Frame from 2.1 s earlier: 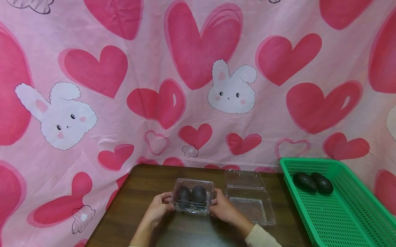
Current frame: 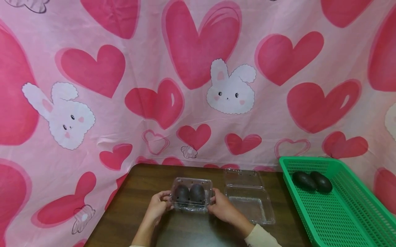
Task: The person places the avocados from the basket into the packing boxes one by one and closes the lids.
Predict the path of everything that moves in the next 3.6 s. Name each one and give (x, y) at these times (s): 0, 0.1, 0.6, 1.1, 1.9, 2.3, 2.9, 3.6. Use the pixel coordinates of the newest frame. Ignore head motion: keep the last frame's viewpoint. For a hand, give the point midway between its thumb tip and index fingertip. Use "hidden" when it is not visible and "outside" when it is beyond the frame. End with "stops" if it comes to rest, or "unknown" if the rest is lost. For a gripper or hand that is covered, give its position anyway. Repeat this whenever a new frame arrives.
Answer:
left hand: (170, 200) (169, 200) (166, 189) (179, 183) (212, 194) (223, 198) (228, 209) (226, 202)
right hand: (210, 200) (210, 200) (219, 196) (243, 194) (285, 190) (299, 183) (317, 174) (327, 172)

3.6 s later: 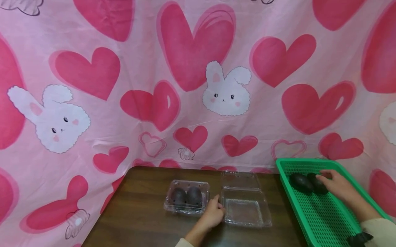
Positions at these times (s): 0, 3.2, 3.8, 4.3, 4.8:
dark avocado: (317, 184) hidden (321, 179) (315, 171) (305, 170)

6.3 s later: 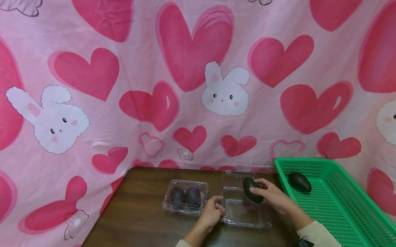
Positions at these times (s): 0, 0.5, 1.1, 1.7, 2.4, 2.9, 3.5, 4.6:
dark avocado: (253, 190) (242, 199) (235, 204) (234, 207) stops
right hand: (253, 188) (242, 198) (236, 202) (235, 206) (241, 203) (251, 195) (270, 184) (298, 168)

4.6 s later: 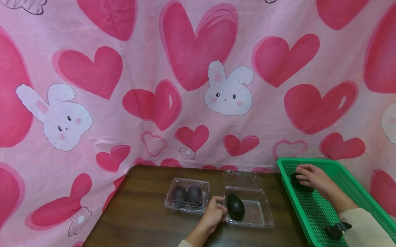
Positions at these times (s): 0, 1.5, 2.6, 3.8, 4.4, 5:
dark avocado: (301, 183) (302, 180) (301, 180) (303, 171) (301, 169) (290, 167)
right hand: (300, 168) (304, 177) (302, 179) (305, 168) (304, 164) (289, 162)

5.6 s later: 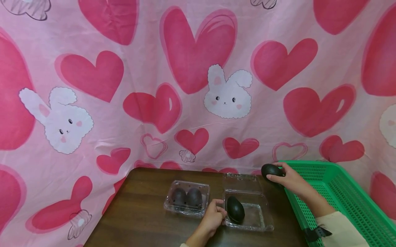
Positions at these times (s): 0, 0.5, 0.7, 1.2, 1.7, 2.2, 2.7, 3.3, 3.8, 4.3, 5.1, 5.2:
dark avocado: (273, 174) (263, 187) (259, 192) (253, 200) (250, 206) (248, 207) stops
right hand: (273, 171) (262, 184) (258, 188) (253, 198) (249, 204) (248, 206) (250, 198) (255, 180) (258, 177) (260, 185) (262, 178) (263, 177)

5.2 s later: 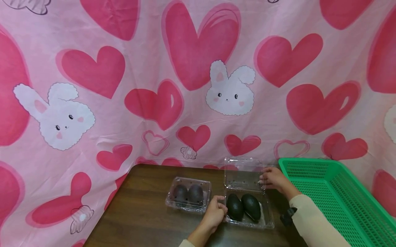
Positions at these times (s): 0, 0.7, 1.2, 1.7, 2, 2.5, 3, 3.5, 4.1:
clear plastic clamshell box: (247, 194) (248, 196) (248, 199) (249, 203) (249, 206) stops
left hand: (227, 206) (227, 207) (227, 201) (223, 187) (227, 188) (229, 200) (227, 209) (227, 212) (228, 213)
right hand: (264, 175) (264, 168) (264, 171) (264, 186) (267, 196) (269, 205) (271, 212) (272, 218) (271, 218)

